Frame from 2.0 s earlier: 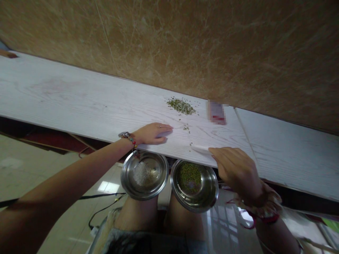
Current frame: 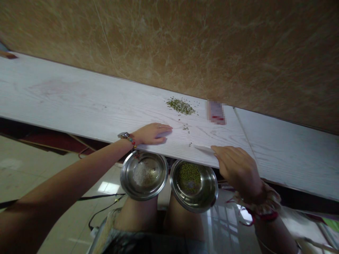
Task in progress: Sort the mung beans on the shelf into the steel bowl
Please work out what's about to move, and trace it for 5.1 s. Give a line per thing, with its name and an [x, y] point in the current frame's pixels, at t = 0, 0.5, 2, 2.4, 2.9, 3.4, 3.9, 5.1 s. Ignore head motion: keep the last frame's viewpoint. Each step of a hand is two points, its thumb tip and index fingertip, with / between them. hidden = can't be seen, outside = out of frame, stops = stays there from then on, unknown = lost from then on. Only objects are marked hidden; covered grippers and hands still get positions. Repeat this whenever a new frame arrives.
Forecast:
clear plastic sheet: [205, 150] [204, 146] [204, 153] [206, 155] [203, 155] [201, 151] [198, 156] [199, 134]
right hand: [221, 156]/[209, 150] [219, 151]/[207, 144] [222, 157]/[210, 153] [225, 161]/[212, 155] [222, 160]/[209, 155] [221, 158]/[207, 152] [216, 160]/[202, 156] [212, 135]/[203, 131]

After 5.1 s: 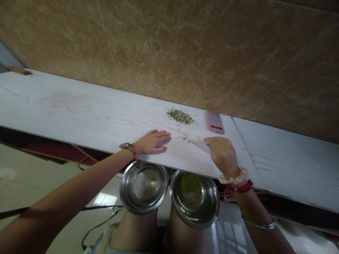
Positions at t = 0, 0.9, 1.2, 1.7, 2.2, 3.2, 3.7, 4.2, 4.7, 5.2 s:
clear plastic sheet: [199, 144] [201, 150] [202, 153] [200, 151] [201, 162] [205, 165] [205, 161] [204, 161] [202, 167] [210, 163]
right hand: [211, 145]/[202, 141] [215, 151]/[204, 148] [218, 155]/[207, 153] [215, 152]/[204, 150] [219, 165]/[206, 162] [224, 170]/[209, 165] [224, 168]/[209, 161] [220, 165]/[208, 160] [220, 170]/[208, 167] [228, 169]/[216, 163]

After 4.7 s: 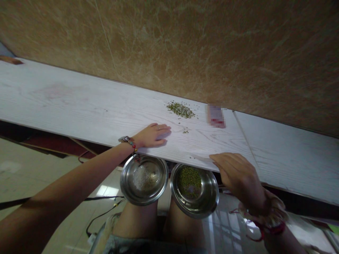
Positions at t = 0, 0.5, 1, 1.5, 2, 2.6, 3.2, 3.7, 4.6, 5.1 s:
clear plastic sheet: [203, 159] [211, 156] [198, 139] [197, 138] [196, 137] [196, 136] [194, 135] [196, 138] [197, 144] [193, 141]
right hand: [220, 163]/[209, 160] [228, 162]/[217, 156] [211, 140]/[202, 138] [209, 138]/[201, 137] [207, 138]/[200, 136] [207, 138]/[199, 135] [206, 138]/[197, 135] [209, 140]/[200, 137] [211, 146]/[200, 143] [205, 141]/[196, 139]

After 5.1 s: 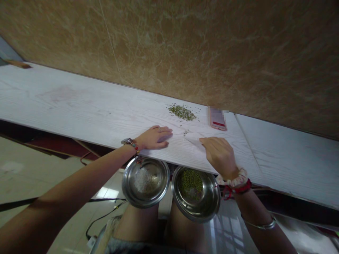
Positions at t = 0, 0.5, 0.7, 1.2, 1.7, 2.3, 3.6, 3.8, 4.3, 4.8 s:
clear plastic sheet: [194, 143] [193, 142] [195, 144] [200, 143] [195, 143] [196, 147] [199, 151] [212, 142] [232, 142] [225, 145]
left hand: [167, 144]/[172, 136] [167, 144]/[172, 136] [168, 144]/[172, 136] [168, 144]/[172, 136] [167, 144]/[172, 136] [168, 144]/[172, 136] [166, 143]/[170, 135] [166, 143]/[170, 135] [146, 134]/[150, 128] [147, 135]/[150, 128]
right hand: [206, 144]/[198, 141] [205, 143]/[196, 141] [208, 146]/[197, 143] [212, 144]/[203, 141] [208, 144]/[198, 141] [211, 148]/[198, 145] [211, 150]/[202, 148] [221, 142]/[214, 136] [244, 133]/[240, 130] [231, 132]/[226, 130]

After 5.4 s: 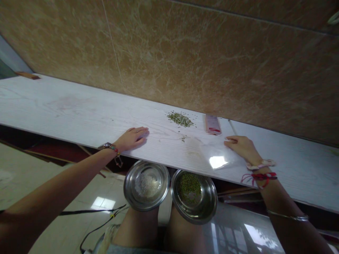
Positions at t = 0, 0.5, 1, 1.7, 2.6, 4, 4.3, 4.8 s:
clear plastic sheet: [217, 154] [201, 154] [186, 151] [186, 152] [170, 155] [197, 134] [197, 143] [192, 142]
left hand: [145, 139]/[148, 133] [141, 135]/[145, 130] [139, 134]/[142, 129] [138, 134]/[142, 129] [139, 134]/[141, 129] [144, 138]/[149, 133] [146, 137]/[152, 134] [151, 135]/[156, 130]
right hand: [225, 142]/[223, 140] [206, 143]/[204, 141] [190, 141]/[189, 139] [191, 141]/[190, 138] [168, 140]/[164, 136] [208, 133]/[203, 131] [207, 144]/[200, 141] [198, 139]/[191, 139]

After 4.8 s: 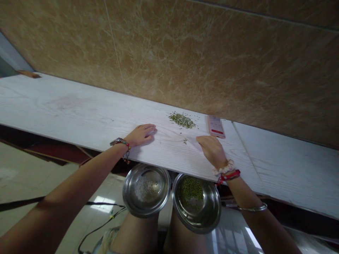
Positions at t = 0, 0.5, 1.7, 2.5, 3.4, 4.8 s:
clear plastic sheet: [194, 145] [196, 153] [198, 157] [203, 158] [198, 156] [195, 156]
small cluster of mung beans: [185, 140] [184, 145] [184, 145] [188, 151] [188, 156] [188, 156]
left hand: [152, 136]/[156, 131] [152, 136]/[157, 132] [160, 144]/[162, 137] stops
right hand: [200, 142]/[193, 142] [211, 154]/[200, 153] [213, 161]/[203, 159] [217, 162]/[206, 158] [211, 159]/[200, 154] [209, 159]/[198, 156]

